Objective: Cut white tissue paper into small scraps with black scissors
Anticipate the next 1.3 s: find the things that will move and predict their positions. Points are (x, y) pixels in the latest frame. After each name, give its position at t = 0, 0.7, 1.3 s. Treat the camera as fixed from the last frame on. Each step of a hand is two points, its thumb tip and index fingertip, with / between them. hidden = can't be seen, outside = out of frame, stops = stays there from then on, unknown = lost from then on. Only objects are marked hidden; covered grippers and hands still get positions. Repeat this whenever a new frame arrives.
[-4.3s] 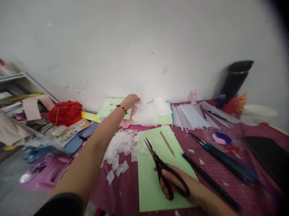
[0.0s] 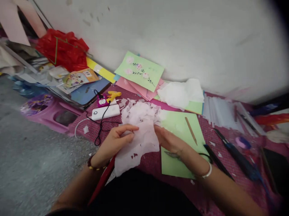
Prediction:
black-handled scissors: (181, 156) (181, 156) (190, 160)
white tissue paper sheet: (138, 145) (184, 136) (178, 141)
left hand: (135, 135)/(138, 129) (177, 142)/(170, 119) (177, 135)/(174, 132)
right hand: (161, 128)/(144, 127) (197, 136)/(197, 132) (206, 174)/(194, 159)

